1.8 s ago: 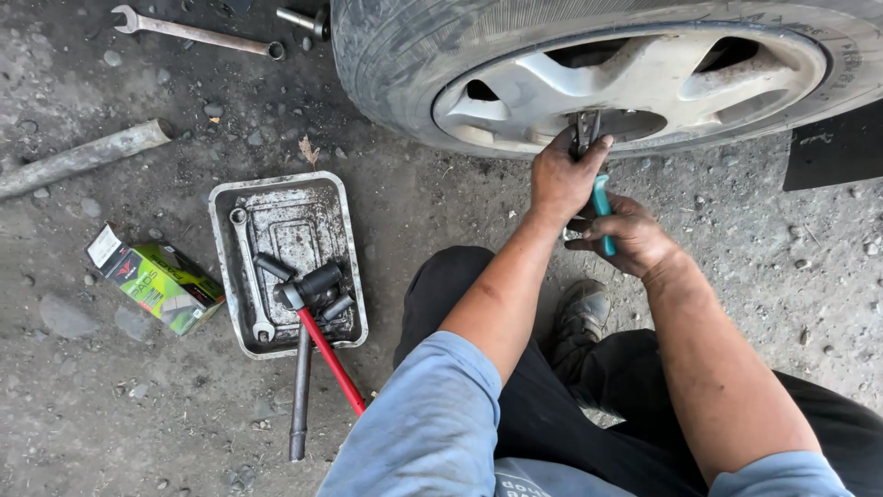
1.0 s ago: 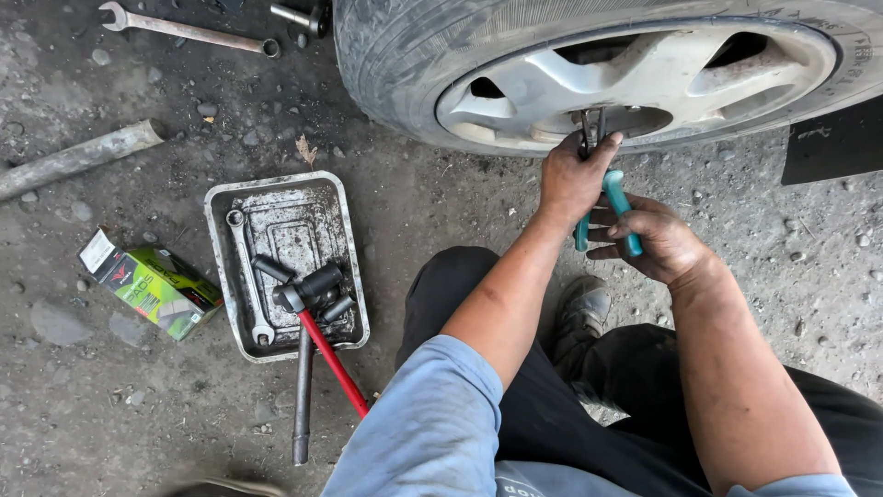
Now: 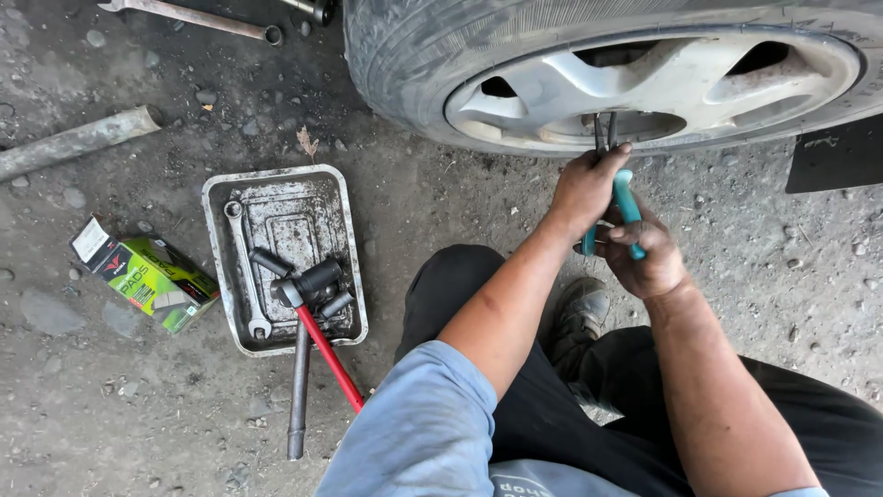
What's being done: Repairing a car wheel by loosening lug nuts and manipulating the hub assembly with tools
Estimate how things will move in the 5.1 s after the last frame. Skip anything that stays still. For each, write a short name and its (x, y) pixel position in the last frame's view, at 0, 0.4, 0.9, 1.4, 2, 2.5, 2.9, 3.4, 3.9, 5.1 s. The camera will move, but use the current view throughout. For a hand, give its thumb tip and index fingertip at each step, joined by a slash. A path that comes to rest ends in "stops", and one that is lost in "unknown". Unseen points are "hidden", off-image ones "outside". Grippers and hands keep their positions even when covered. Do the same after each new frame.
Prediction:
teal-handled long-nose pliers: (617, 179) (616, 176) (604, 174) (606, 177) (624, 183) (599, 176) (570, 176) (573, 168) (580, 167) (580, 172)
left hand: (637, 141)/(623, 166) (634, 140)/(623, 167) (649, 189)/(615, 186) (647, 188)/(613, 180) (561, 135)/(575, 135) (553, 131)/(561, 132) (614, 193)/(571, 163) (609, 183)/(573, 159) (621, 183)/(588, 165) (590, 161)/(573, 138)
right hand: (615, 234)/(601, 187) (610, 236)/(596, 192) (605, 231)/(590, 187) (605, 240)/(589, 198) (598, 226)/(650, 171) (575, 226)/(625, 172) (527, 225)/(533, 192) (536, 224)/(534, 187) (559, 225)/(552, 197) (549, 215)/(538, 179)

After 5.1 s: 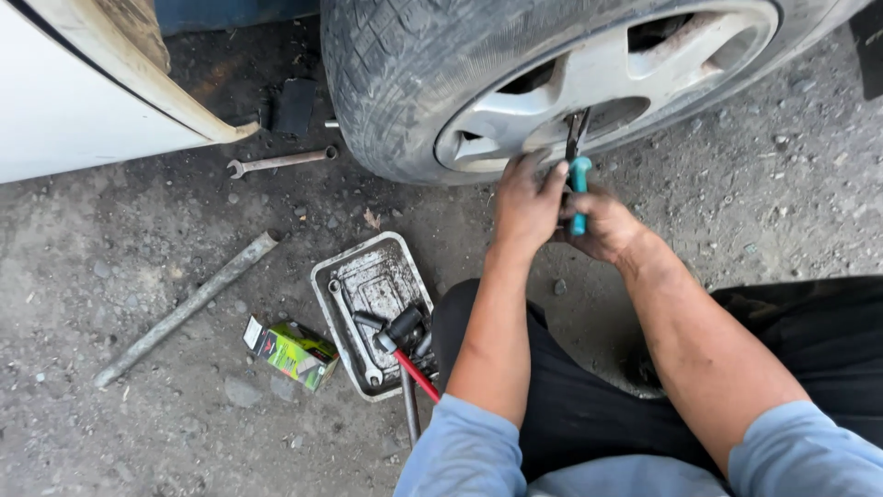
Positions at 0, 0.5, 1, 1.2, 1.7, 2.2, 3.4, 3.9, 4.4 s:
teal-handled long-nose pliers: (577, 166) (561, 185) (545, 184) (542, 185) (543, 182) (547, 176) hidden (534, 174) (555, 152)
left hand: (564, 158)/(551, 143) (546, 132)/(544, 124) (548, 109)/(526, 122) (551, 108)/(539, 116) (568, 118)/(563, 133) (563, 119)/(559, 142) (582, 129)/(548, 153) (545, 179)/(513, 170) (571, 174)/(540, 159)
right hand: (560, 213)/(544, 185) (553, 228)/(554, 206) (537, 228)/(526, 197) (516, 213)/(517, 182) (508, 200)/(527, 175) (550, 173)/(537, 176) (481, 184)/(510, 176) (499, 180)/(505, 171) (506, 207)/(516, 181)

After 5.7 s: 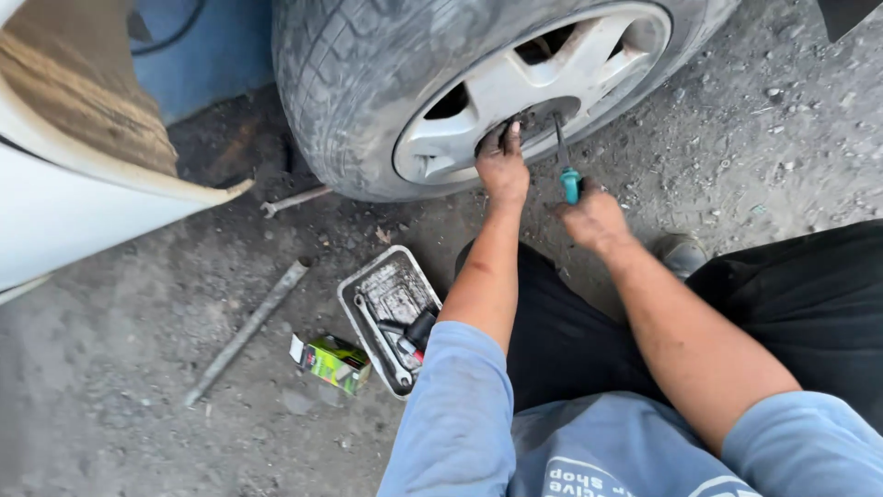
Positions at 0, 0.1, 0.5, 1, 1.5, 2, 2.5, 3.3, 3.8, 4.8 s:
teal-handled long-nose pliers: (568, 175) (574, 184) (581, 159) (582, 141) (580, 129) (523, 200) (375, 352) (387, 364) stops
red-handled torque wrench: (418, 358) (418, 358) (418, 358) (418, 358) (418, 358) (418, 358) (418, 358) (397, 431) outside (299, 387)
large black socket: (422, 326) (422, 326) (422, 326) (422, 326) (422, 326) (422, 326) (422, 326) (416, 333) (262, 440) (289, 381)
square drive spindle with knurled knob: hidden hidden hidden hidden hidden hidden hidden hidden outside (373, 454)
left hand: (514, 119)/(512, 122) (520, 120)/(515, 121) (511, 182)/(505, 178) (496, 189)/(493, 185) (494, 191)/(493, 187) (504, 197)/(523, 193) (397, 348)/(379, 348) (415, 350)/(407, 345) (295, 486)/(251, 401) (298, 384)/(307, 324)
right hand: (556, 210)/(574, 191) (568, 213)/(589, 192) (611, 174)/(602, 130) (610, 155)/(597, 116) (608, 159)/(598, 123) (533, 248)/(552, 202) (558, 310)/(546, 277) (543, 299)/(534, 277) outside/(341, 464) (409, 401)/(422, 381)

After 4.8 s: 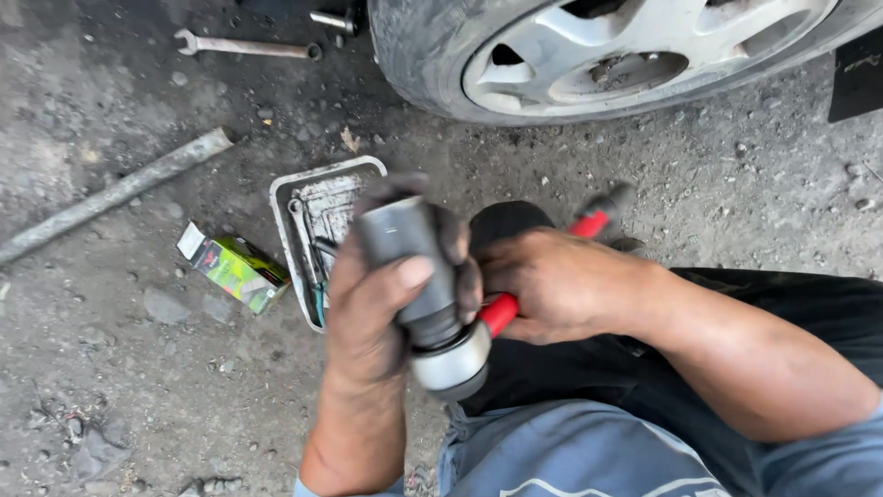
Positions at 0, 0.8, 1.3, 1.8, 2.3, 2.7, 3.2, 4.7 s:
red-handled torque wrench: (545, 269) (594, 300) (626, 274) (598, 294) (608, 301) (612, 293) (637, 298) (646, 317)
large black socket: (408, 262) (297, 222) (336, 304) (348, 314) stops
square drive spindle with knurled knob: (459, 385) (607, 380) (587, 321) (614, 296) (628, 297) (641, 286) (568, 342) (505, 354)
left hand: (423, 270)/(421, 190) (335, 205)/(322, 221) (356, 273)/(338, 276) (648, 336)/(656, 289) (667, 286)/(675, 290) (618, 262)/(680, 277) (625, 364)/(601, 312) (462, 325)/(463, 338)
right hand: (476, 330)/(490, 310) (588, 376)/(566, 343) (576, 326)/(576, 298) (560, 307)/(561, 277) (564, 325)/(553, 269) (562, 331)/(549, 273) (560, 366)/(531, 341) (634, 424)/(636, 395)

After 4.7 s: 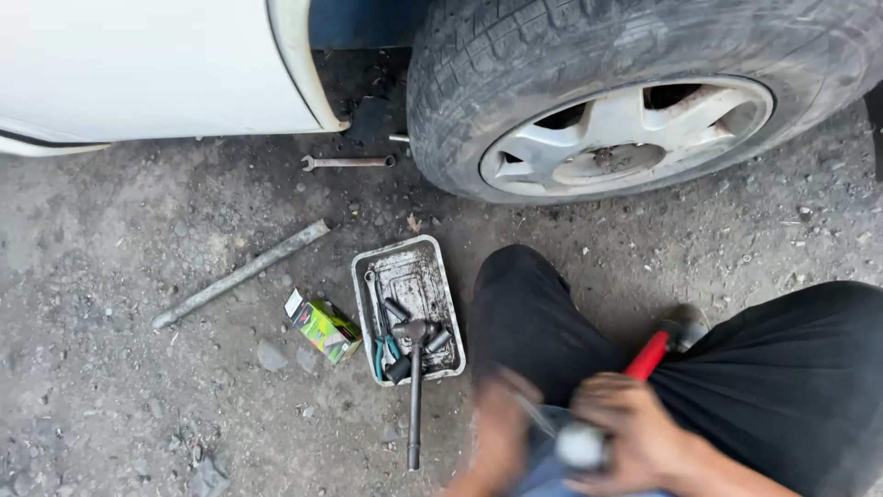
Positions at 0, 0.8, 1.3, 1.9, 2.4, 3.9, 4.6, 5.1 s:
red-handled torque wrench: (637, 370) (648, 272) (668, 234) (644, 263) (676, 281) (696, 260) (700, 281) (711, 280)
square drive spindle with knurled knob: (527, 407) (569, 275) (644, 266) (699, 264) (751, 262) hidden hidden hidden
left hand: (487, 377)/(489, 390) (612, 285)/(583, 249) (668, 251)/(638, 255) (662, 279)/(637, 259) (693, 296)/(659, 288) (594, 271)/(586, 261) (581, 279)/(582, 267) (589, 265)/(596, 242)
right hand: (598, 457)/(616, 439) (729, 222)/(642, 234) (701, 222)/(653, 198) (661, 258)/(686, 231) (744, 270)/(727, 237) (591, 250)/(599, 234) (587, 277)/(591, 264) (580, 273)/(586, 269)

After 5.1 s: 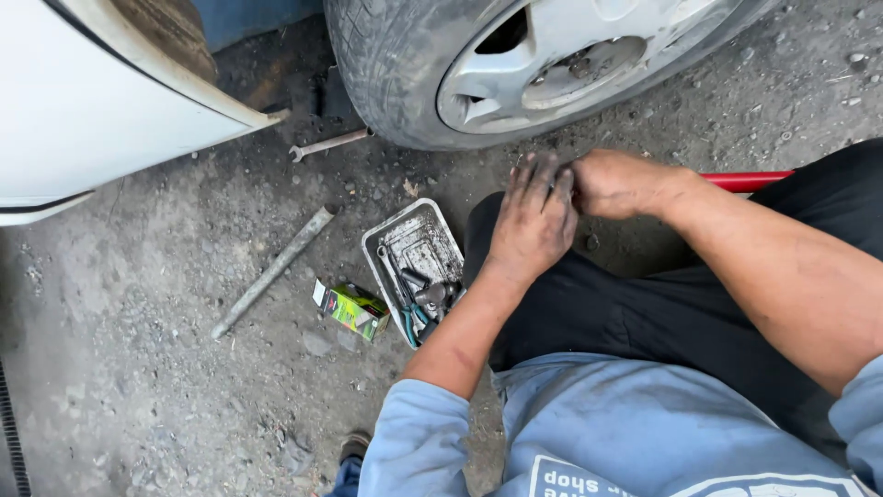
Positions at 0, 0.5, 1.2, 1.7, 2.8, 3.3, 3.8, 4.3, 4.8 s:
red-handled torque wrench: (717, 182) (699, 187) (697, 178) (714, 128) (675, 170) (663, 178) (656, 209) (678, 171) (694, 169)
square drive spindle with knurled knob: hidden hidden (532, 186) (524, 215) (522, 220) (516, 224) (514, 223) (511, 222) (524, 245)
left hand: (572, 197)/(572, 172) (554, 173)/(532, 169) (560, 186)/(556, 191) (546, 211)/(532, 197) (547, 214)/(532, 203) (537, 224)/(521, 208) (513, 200)/(513, 202) (501, 203)/(511, 182) (521, 213)/(524, 218)
right hand: (572, 206)/(579, 200) (565, 212)/(577, 203) (572, 187)/(572, 182) (564, 190)/(565, 200) (557, 205)/(566, 205) (553, 208)/(561, 214) (539, 230)/(555, 228) (539, 220)/(554, 220) (550, 231)/(553, 240)

